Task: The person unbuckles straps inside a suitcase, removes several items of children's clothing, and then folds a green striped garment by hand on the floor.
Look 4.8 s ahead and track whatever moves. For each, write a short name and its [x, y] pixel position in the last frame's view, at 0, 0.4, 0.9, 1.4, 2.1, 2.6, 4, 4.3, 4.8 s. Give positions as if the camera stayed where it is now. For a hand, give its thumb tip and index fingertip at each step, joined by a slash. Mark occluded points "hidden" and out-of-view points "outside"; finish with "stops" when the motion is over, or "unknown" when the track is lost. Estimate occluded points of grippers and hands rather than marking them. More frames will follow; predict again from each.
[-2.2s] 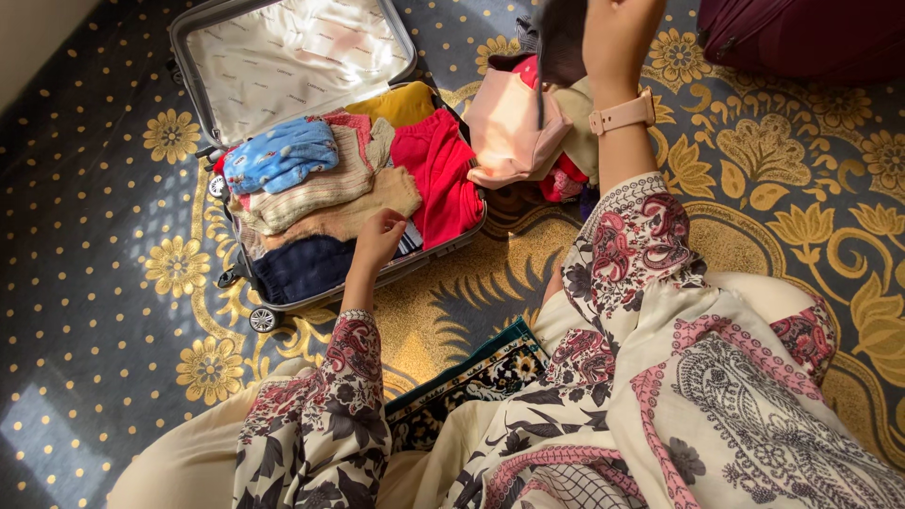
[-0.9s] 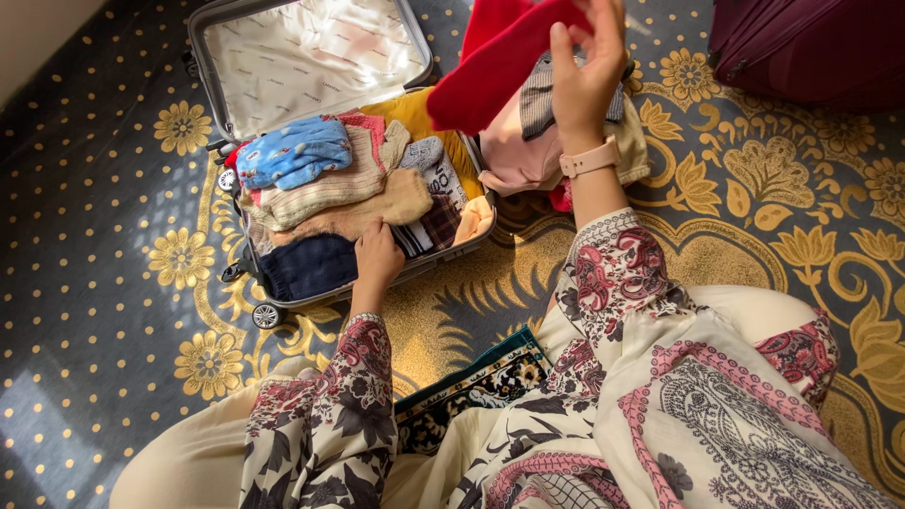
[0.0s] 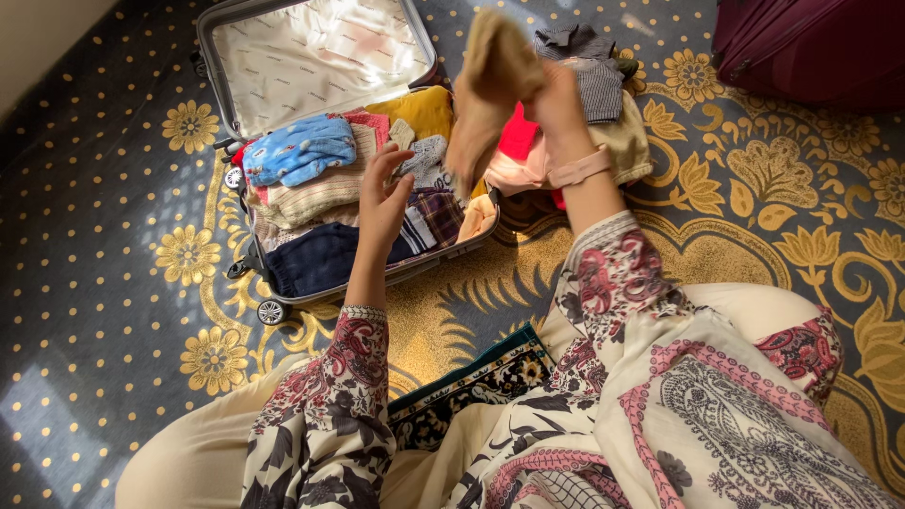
tan fleece garment: [489, 88] [582, 54] [558, 177] stops
blue printed fleece pants: [300, 150] [300, 150] [300, 150] [306, 194] [428, 146] [593, 67] [515, 99] stops
cream and coral knit sweater: [325, 191] [325, 191] [325, 191] [344, 203] [352, 196] [362, 157] [582, 133] stops
navy garment with striped cuffs: [318, 259] [318, 259] [318, 259] [318, 259] [318, 259] [318, 259] [361, 257] [384, 249] [509, 76]
left hand: [411, 175]/[412, 155] [383, 219]/[378, 209] [339, 249]/[324, 229] [352, 247]/[346, 249] [351, 235]/[344, 240] [407, 192]/[402, 182] [360, 260]/[357, 248] [383, 224]/[376, 218] [412, 186]/[415, 179]
right hand: [527, 72]/[522, 81] [563, 56]/[570, 59] [440, 193]/[443, 176] [368, 219]/[347, 205] [442, 124]/[444, 132] [531, 80]/[540, 83] [490, 164]/[491, 160] [435, 221]/[431, 203] [555, 81]/[556, 95]

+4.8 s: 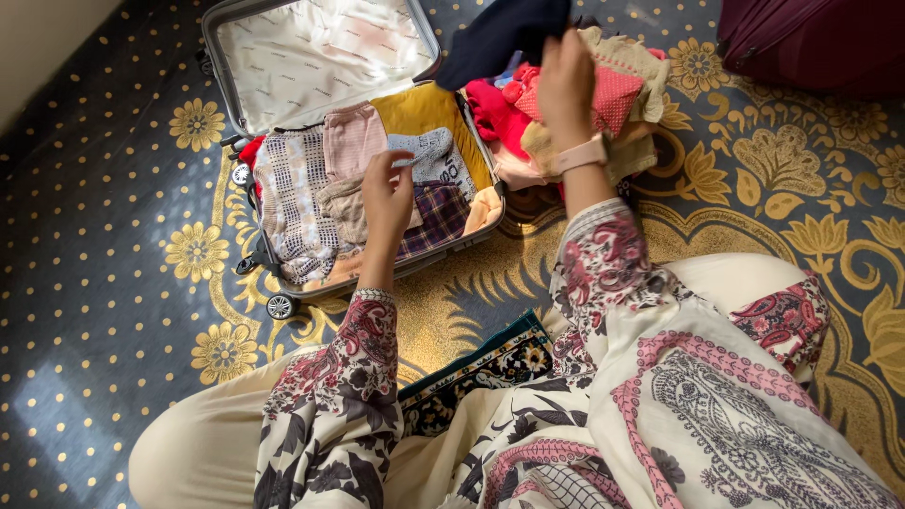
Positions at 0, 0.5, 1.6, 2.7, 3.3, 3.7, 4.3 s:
navy garment with striped cuffs: [502, 35] [736, 28] [628, 77] stops
small beige garment: [348, 209] [348, 209] [397, 184] [739, 1] [691, 133] stops
purple plaid garment: [436, 216] [436, 216] [419, 224] [573, 32] [580, 46] stops
grey sweater with lettering: [431, 158] [431, 158] [431, 158] [431, 158] [431, 158] [424, 181] [459, 134]
small peach cloth: [484, 209] [484, 209] [484, 209] [484, 209] hidden hidden [496, 165]
left hand: [409, 162]/[411, 155] [377, 207]/[376, 200] [383, 180]/[387, 184] [361, 191]/[356, 182] [422, 228]/[397, 218] [426, 232]/[397, 225] [415, 181]/[406, 162]
right hand: [551, 40]/[553, 55] outside [440, 189]/[444, 189] [584, 42]/outside [460, 230]/[473, 182] [449, 227]/[468, 199] [496, 98]/[501, 120]

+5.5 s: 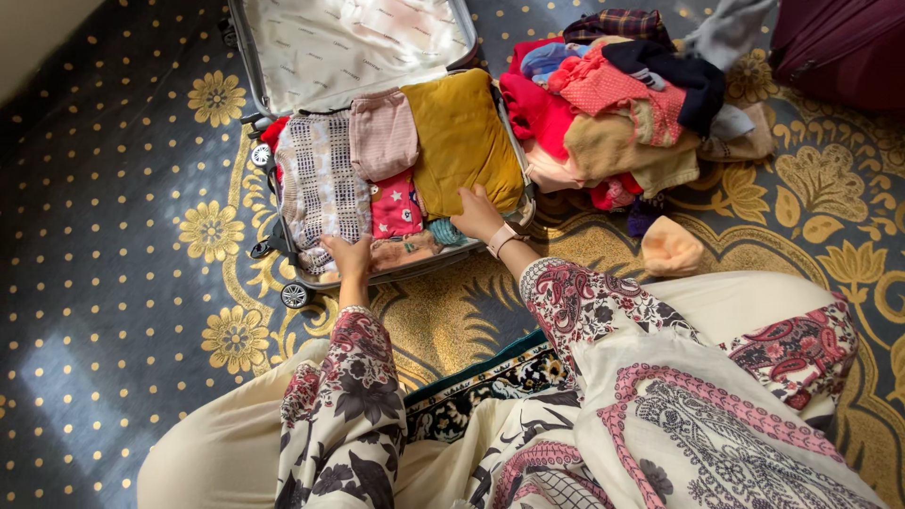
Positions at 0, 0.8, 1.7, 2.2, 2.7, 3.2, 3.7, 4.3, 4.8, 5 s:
white checked knit garment: [325, 187] [448, 189] [643, 102] [597, 101] stops
pale pink ribbed garment: [383, 134] [383, 134] [383, 134] [383, 134] [413, 174] [413, 135] [474, 88] [543, 142] [689, 86] [689, 86]
mustard yellow garment: [461, 141] [461, 141] [461, 141] [461, 141] [519, 151] [505, 158] [727, 44] [666, 146] stops
left hand: [366, 235]/[324, 231] [475, 176]/[460, 162] [429, 195]/[410, 190] [402, 198]/[387, 198] [407, 198]/[405, 193] [401, 161]/[398, 143] [440, 134]/[438, 103] [516, 168]/[516, 126] [374, 210]/[371, 204] [357, 220]/[358, 224]
right hand: [452, 218]/[461, 187] [460, 185]/[465, 139] [522, 168]/[540, 137] [476, 230]/[509, 181] [487, 213]/[496, 213] [477, 192]/[494, 188] [820, 19]/outside [596, 118]/[545, 130] [592, 114]/[583, 112] [496, 171]/[498, 165]

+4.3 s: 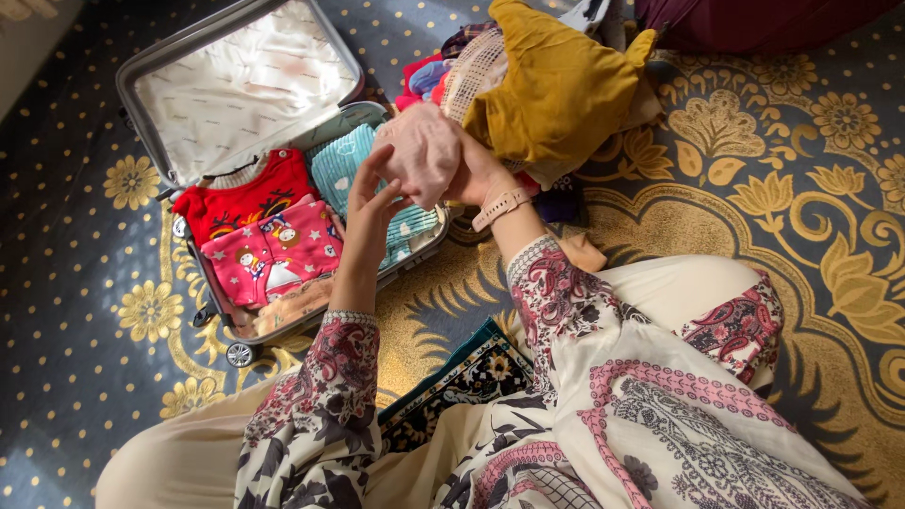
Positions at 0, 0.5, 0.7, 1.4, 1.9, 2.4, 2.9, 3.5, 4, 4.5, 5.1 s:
pale pink ribbed garment: [419, 153] [530, 69] [530, 69] [530, 69] [530, 69] [530, 69] [530, 69] [530, 69] [530, 69] [530, 69] hidden
pink cartoon-print garment: [273, 250] [273, 250] [273, 250] [301, 243] [302, 245] [174, 290] [269, 297] [148, 358] [187, 284] [402, 47] [403, 57]
peach fuzzy garment with green motifs: [294, 304] [294, 304] [294, 304] [294, 304] [266, 279] [126, 185] [54, 194] [14, 304] [89, 162] hidden hidden
pink gingham garment: hidden hidden hidden hidden hidden hidden [278, 222] [321, 265] [333, 225] [522, 35] [532, 7]
dark grey ribbed garment: hidden hidden hidden hidden hidden hidden [320, 240] [369, 276] [344, 166] [489, 30] [567, 59]
left hand: [394, 183]/[387, 146] [308, 258]/[306, 252] [296, 271]/[301, 275] [358, 286]/[347, 284] [337, 264]/[338, 269] [53, 277]/[39, 278] [202, 264]/[197, 246] [105, 348]/[51, 346] [199, 207]/[179, 191] [395, 9]/outside [392, 184]/[386, 186]
right hand: [462, 118]/[430, 141] [472, 115]/[468, 115] [408, 189]/[412, 183] [367, 280]/[369, 241] [376, 286]/[377, 269] [309, 163]/[310, 151] [253, 179]/[236, 140] [356, 264]/[351, 214] [328, 139]/[325, 131] outside [456, 84]/[463, 45]

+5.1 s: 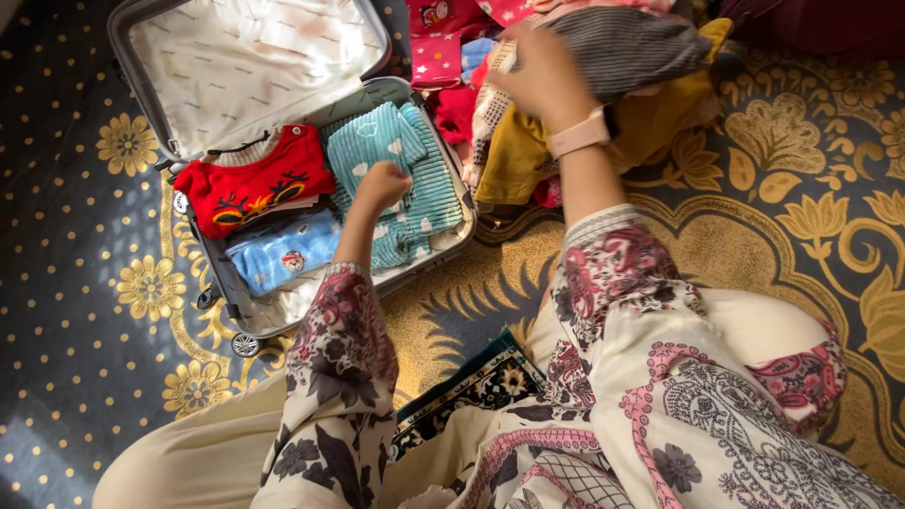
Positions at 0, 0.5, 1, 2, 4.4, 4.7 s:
teal ribbed garment with hearts: [396, 177] [396, 177] [389, 173] [500, 134] [508, 55] [508, 55]
blue printed fleece top: [286, 252] [286, 252] [286, 252] [286, 252] [585, 73] [491, 121]
left hand: [408, 182]/[401, 183] [402, 248]/[362, 227] [386, 226]/[386, 228] [413, 203]/[416, 205] [513, 18]/outside [436, 133]/[424, 108]
right hand: [491, 84]/[503, 39] [422, 221]/[427, 152] [433, 210]/[451, 201] [469, 43]/[496, 16] unknown

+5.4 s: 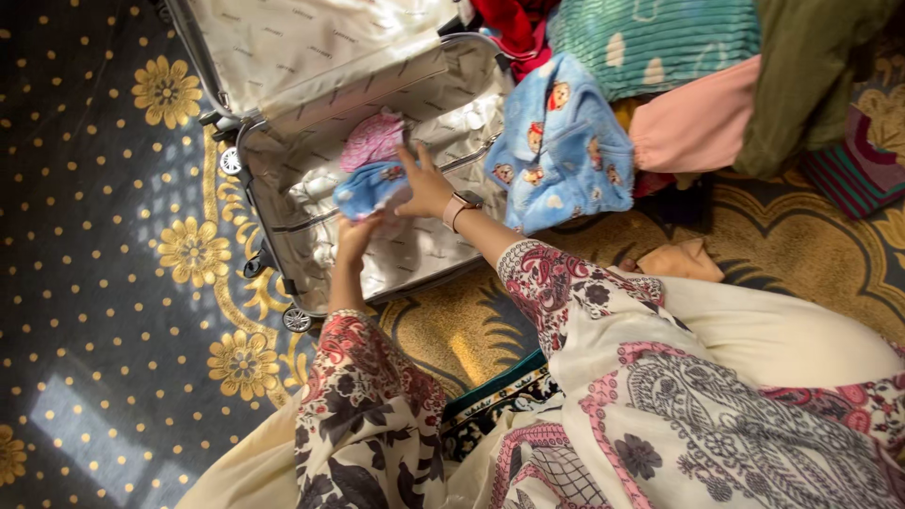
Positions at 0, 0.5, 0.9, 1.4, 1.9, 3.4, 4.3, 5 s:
grey hard-shell suitcase: [371, 141] [371, 141] [371, 141] [371, 141] [371, 141] [371, 141] [207, 276] [134, 332]
blue printed fleece top: [563, 148] [563, 148] [563, 148] [595, 91] [894, 61] [839, 89] hidden hidden
blue-trimmed baby bib: [371, 189] [392, 206] [425, 144] [629, 75] outside [815, 93] hidden hidden
pink patterned baby bib: [373, 140] [373, 140] [373, 140] [368, 128] [433, 76] [593, 1] stops
white and pink baby bib: hidden [423, 241] [477, 201] [525, 165] [525, 165] [525, 165] hidden hidden
left hand: [384, 215]/[356, 201] [413, 235]/[376, 225] [437, 188]/[421, 156] [396, 186]/[390, 154] [432, 120]/[411, 90] [343, 263]/[316, 264] [302, 406]/[298, 415] [299, 428]/[306, 439]
right hand: [400, 215]/[395, 147] [410, 227]/[412, 191] [453, 180]/[456, 138] [627, 110]/[657, 73] [547, 127]/[551, 107] [529, 161]/[555, 135] [418, 219]/[424, 183] [346, 259]/[345, 209]

